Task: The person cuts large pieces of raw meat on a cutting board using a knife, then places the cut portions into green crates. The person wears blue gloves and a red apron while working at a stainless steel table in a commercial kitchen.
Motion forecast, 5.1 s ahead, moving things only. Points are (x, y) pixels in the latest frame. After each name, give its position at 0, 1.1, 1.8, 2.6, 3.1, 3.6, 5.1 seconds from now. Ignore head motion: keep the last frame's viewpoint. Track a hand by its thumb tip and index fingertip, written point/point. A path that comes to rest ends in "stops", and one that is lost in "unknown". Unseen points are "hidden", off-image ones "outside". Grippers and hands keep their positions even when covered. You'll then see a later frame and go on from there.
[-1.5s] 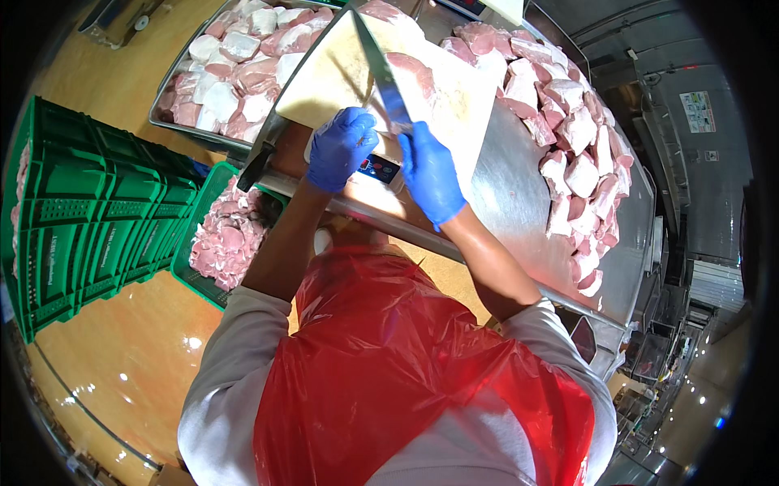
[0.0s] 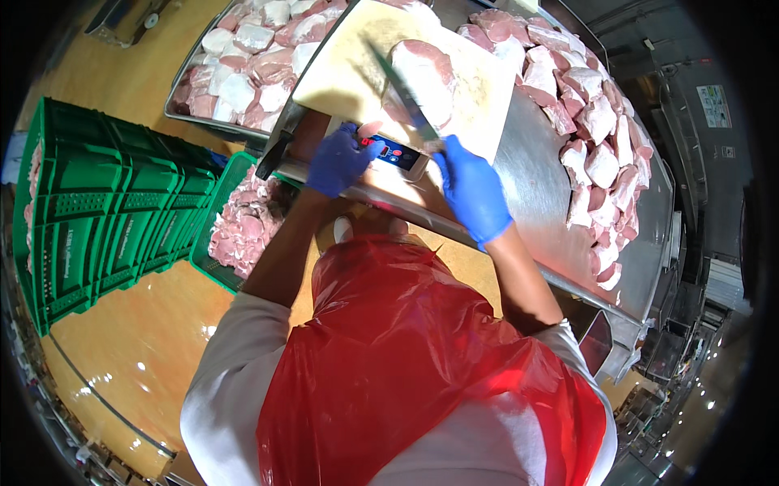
large knife with black handle: (416, 115) (488, 87) (435, 107) (529, 165) (536, 164) (443, 148) (433, 76)
pork chunk with white fat: (419, 83) (430, 89) (430, 103) (421, 111) (422, 110) (428, 111) (390, 126)
left hand: (361, 138)/(353, 127) (421, 62)/(423, 62) (411, 139)/(400, 131) (437, 161)/(418, 139) (437, 177)/(426, 160) (404, 137)/(391, 126) (355, 151)/(376, 137)
right hand: (441, 160)/(442, 149) (473, 101)/(467, 96) (442, 146)/(448, 143) (517, 205)/(517, 197) (512, 200)/(519, 187) (451, 188)/(453, 178) (435, 91)/(427, 86)

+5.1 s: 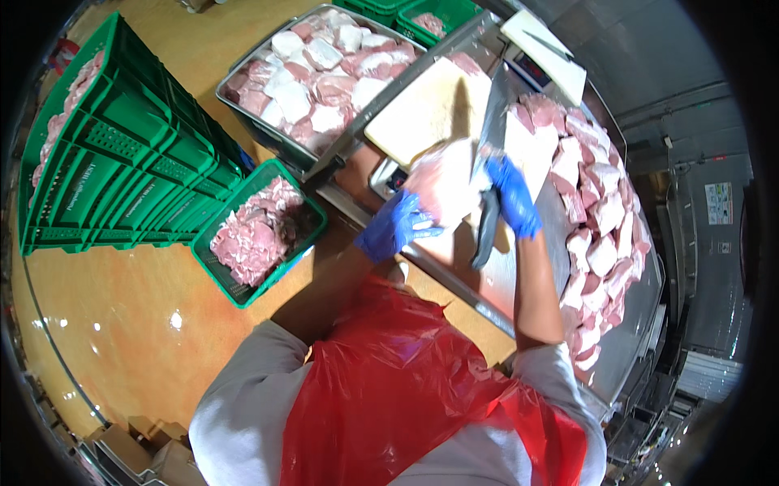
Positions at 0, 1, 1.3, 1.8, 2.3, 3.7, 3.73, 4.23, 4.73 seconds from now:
large knife with black handle: (491, 152) (528, 293) (548, 325) (537, 383) (544, 372) (511, 233) (518, 237) (499, 223) (541, 217)
squarish fat-capped pork chunk: hidden hidden (621, 265) (602, 263) (581, 272) (481, 168) stops
left hand: (406, 197)/(425, 190) (528, 154)/(532, 140) (570, 252)/(581, 240) (584, 267)/(609, 258) (577, 257)/(579, 240) (448, 207)/(448, 205) (444, 206)/(445, 204) (433, 205)/(430, 201) (406, 136)/(413, 117)
right hand: (489, 166)/(481, 159) (522, 306)/(516, 298) (537, 335)/(534, 330) (529, 387)/(524, 384) (536, 377)/(531, 375) (539, 257)/(539, 249) (547, 261)/(547, 253) (520, 247)/(516, 233) (540, 224)/(535, 217)

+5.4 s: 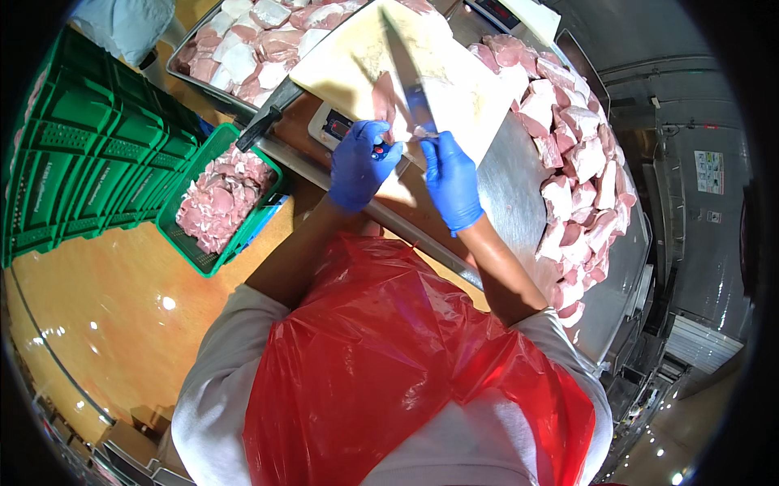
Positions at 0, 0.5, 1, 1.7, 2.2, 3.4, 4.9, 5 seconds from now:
large knife with black handle: (417, 103) (445, 207) (397, 105) (446, 228) (396, 108) (490, 103) (537, 297) (532, 300)
squarish fat-capped pork chunk: (422, 107) (417, 112) (418, 109) (418, 113) (418, 113) (424, 126) hidden hidden
thin strip of pork trimming: hidden hidden hidden (381, 125) (375, 96) hidden hidden hidden
left hand: (394, 140)/(388, 135) (381, 144)/(377, 148) (385, 131)/(378, 140) (358, 106)/(359, 106) (364, 86)/(368, 87) (411, 105)/(418, 86) (555, 197)/(561, 185) (558, 217)/(564, 201)
right hand: (426, 143)/(431, 141) (464, 247)/(468, 242) (401, 153)/(411, 141) (459, 269)/(463, 267) (397, 143)/(405, 132) (478, 116)/(475, 102) (522, 303)/(522, 298) (518, 312)/(516, 308)

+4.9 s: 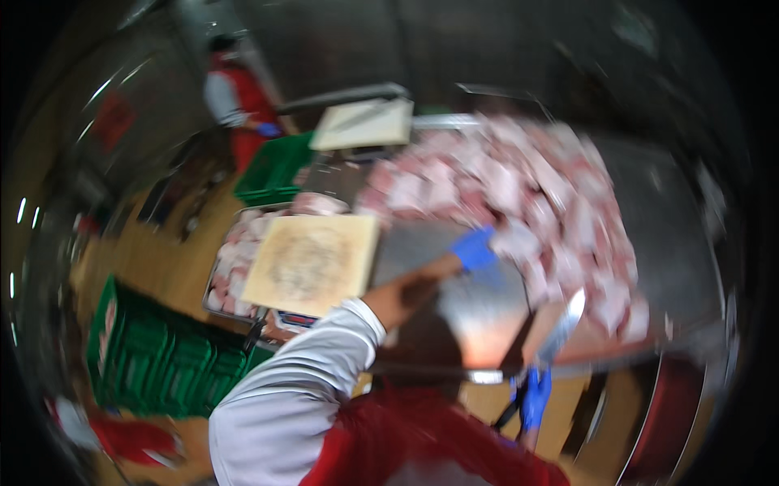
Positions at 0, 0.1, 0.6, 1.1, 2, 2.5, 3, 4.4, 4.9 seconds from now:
large knife with black handle: (548, 350) (551, 355) (570, 406) (555, 368) (327, 222) (306, 285) (329, 318) (353, 280) (391, 313)
long pink pork chunk: (565, 267) (565, 267) (563, 264) (539, 308) (314, 275) (309, 276) (312, 275) (294, 282) (297, 278)
left hand: (488, 252)/(490, 236) (515, 263)/(514, 242) (553, 272)/(544, 241) (524, 307)/(522, 307) (334, 323)/(329, 311) (286, 290)/(283, 287) (297, 294)/(295, 295) (258, 278)/(253, 249) (310, 270)/(326, 271)
right hand: (531, 369)/(530, 363) (539, 379)/(537, 375) (555, 416)/(553, 413) (543, 380)/(540, 375) (329, 241)/(332, 236) (313, 309)/(318, 303) (343, 339)/(343, 330) (353, 307)/(362, 307) (387, 339)/(395, 337)

